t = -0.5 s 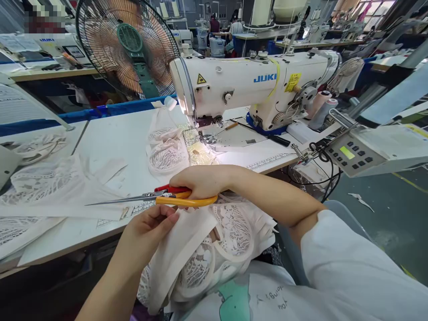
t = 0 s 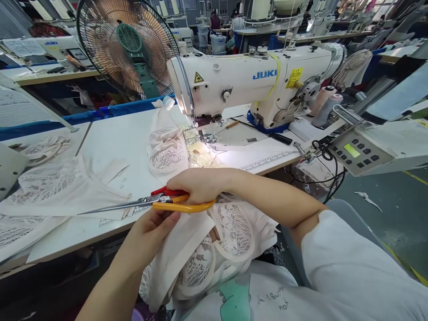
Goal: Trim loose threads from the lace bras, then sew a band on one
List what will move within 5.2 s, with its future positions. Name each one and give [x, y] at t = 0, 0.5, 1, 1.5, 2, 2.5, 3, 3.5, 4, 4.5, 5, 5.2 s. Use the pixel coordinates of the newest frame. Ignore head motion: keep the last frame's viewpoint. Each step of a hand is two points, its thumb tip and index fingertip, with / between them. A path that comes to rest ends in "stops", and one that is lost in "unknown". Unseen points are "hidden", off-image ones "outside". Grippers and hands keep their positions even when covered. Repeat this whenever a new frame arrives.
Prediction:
scissors with orange and red handles: [150, 201] [192, 225] [178, 227] [193, 209] [192, 230] [253, 190] [198, 234] [210, 226] [222, 183] [221, 193] [212, 202] [212, 206]
white lace bra piece: [175, 257] [162, 259] [157, 268] [167, 271] [183, 290] [188, 264] [193, 273] [176, 273] [201, 263] [197, 256] [191, 252] [190, 250]
left hand: [181, 213]/[180, 209] [154, 215]/[154, 223] [153, 220]/[152, 230] [167, 240]/[169, 251] [191, 255]/[193, 270] [163, 254]/[167, 254] unknown
right hand: [177, 208]/[183, 199] [196, 253]/[217, 240] [173, 261]/[200, 245] [190, 250]/[205, 226] [198, 263]/[207, 245] [248, 203]/[256, 206] [208, 243]/[200, 239] [208, 252]/[222, 232] [204, 213]/[208, 202] [195, 217]/[207, 196] [224, 232]/[221, 217] [219, 235]/[225, 218]

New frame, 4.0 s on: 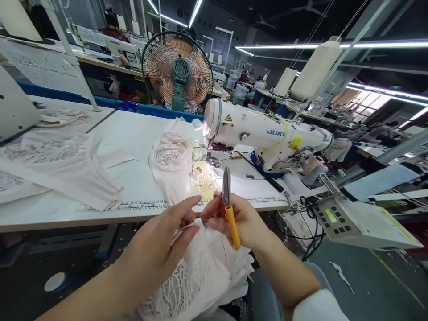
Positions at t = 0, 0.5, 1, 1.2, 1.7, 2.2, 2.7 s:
scissors with orange and red handles: [228, 205] [226, 214] [211, 221] [208, 225] stops
white lace bra piece: [191, 276] [188, 271] [181, 266] [180, 264] [177, 266] [175, 271] [174, 270]
left hand: [190, 226]/[198, 200] [203, 218]/[200, 231] [195, 212]/[192, 228] [195, 211]/[191, 227] [194, 211]/[194, 225] [191, 214]/[188, 230] [192, 212]/[185, 228]
right hand: [207, 228]/[209, 218] [198, 228]/[211, 213] [219, 252]/[211, 240] [212, 254]/[214, 243] [205, 252]/[220, 234] [207, 254]/[218, 236] [201, 248]/[217, 242]

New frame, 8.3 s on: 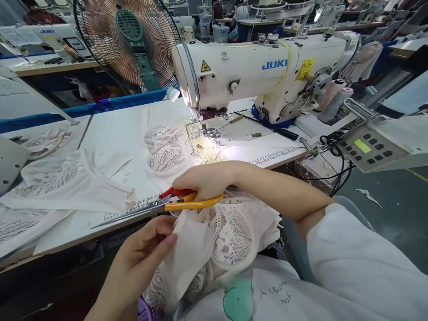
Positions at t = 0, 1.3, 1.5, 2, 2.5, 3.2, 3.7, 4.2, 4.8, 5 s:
scissors with orange and red handles: [163, 203] [196, 211] [196, 230] [183, 230] [182, 229] [185, 206] [221, 199] [218, 215] [203, 228] [220, 232]
white lace bra piece: [184, 254] [175, 256] [173, 258] [170, 263] [171, 261] [181, 266] [188, 260] [207, 255] [185, 264] [185, 268]
left hand: [175, 234]/[173, 242] [164, 221]/[161, 228] [157, 225]/[157, 230] [157, 226]/[154, 237] [158, 225]/[156, 235] [171, 238]/[176, 236] [171, 249]/[177, 244] [180, 261]/[184, 258] unknown
right hand: [188, 205]/[193, 197] [199, 244]/[211, 229] [205, 261]/[228, 249] [183, 274]/[214, 243] [179, 267]/[212, 248] [182, 241]/[193, 216] [220, 224]/[226, 215] [226, 224]/[230, 218] [225, 237]/[219, 232] [224, 246]/[221, 239]

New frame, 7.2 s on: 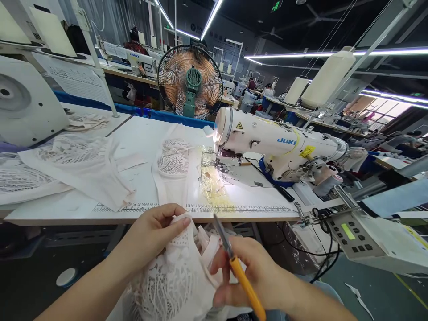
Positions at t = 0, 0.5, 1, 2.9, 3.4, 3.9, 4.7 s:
scissors with orange and red handles: [232, 257] [243, 239] [250, 227] [193, 226] [191, 225] [189, 224] [166, 210]
white lace bra piece: [175, 281] [196, 279] [220, 277] stops
white lace bra piece: [173, 163] [173, 163] [173, 163] [118, 270] [134, 279] [146, 286] [147, 283]

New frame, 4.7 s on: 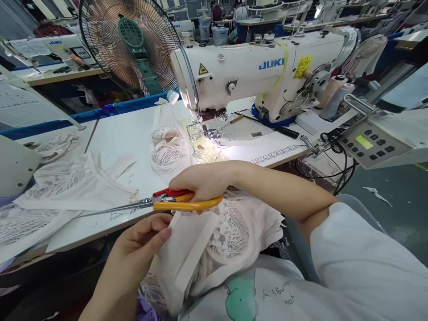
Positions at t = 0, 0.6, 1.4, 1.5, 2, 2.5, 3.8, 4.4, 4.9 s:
scissors with orange and red handles: [152, 202] [149, 205] [187, 183] [193, 207] [183, 242] [170, 284] [171, 283] [177, 253] [251, 192]
white lace bra piece: [182, 254] [185, 254] [178, 254] [173, 258] [148, 297] [147, 296] [140, 312] [180, 308] [188, 267]
left hand: [172, 228]/[166, 237] [177, 221]/[170, 227] [174, 220]/[171, 224] [161, 230]/[158, 234] [122, 288]/[122, 299] [121, 285]/[120, 299] [130, 286]/[127, 300] [172, 273]/[179, 273] [169, 247]/[172, 254]
right hand: [188, 209]/[189, 200] [191, 209]/[189, 200] [184, 220]/[192, 208] [189, 241]/[199, 235] unknown

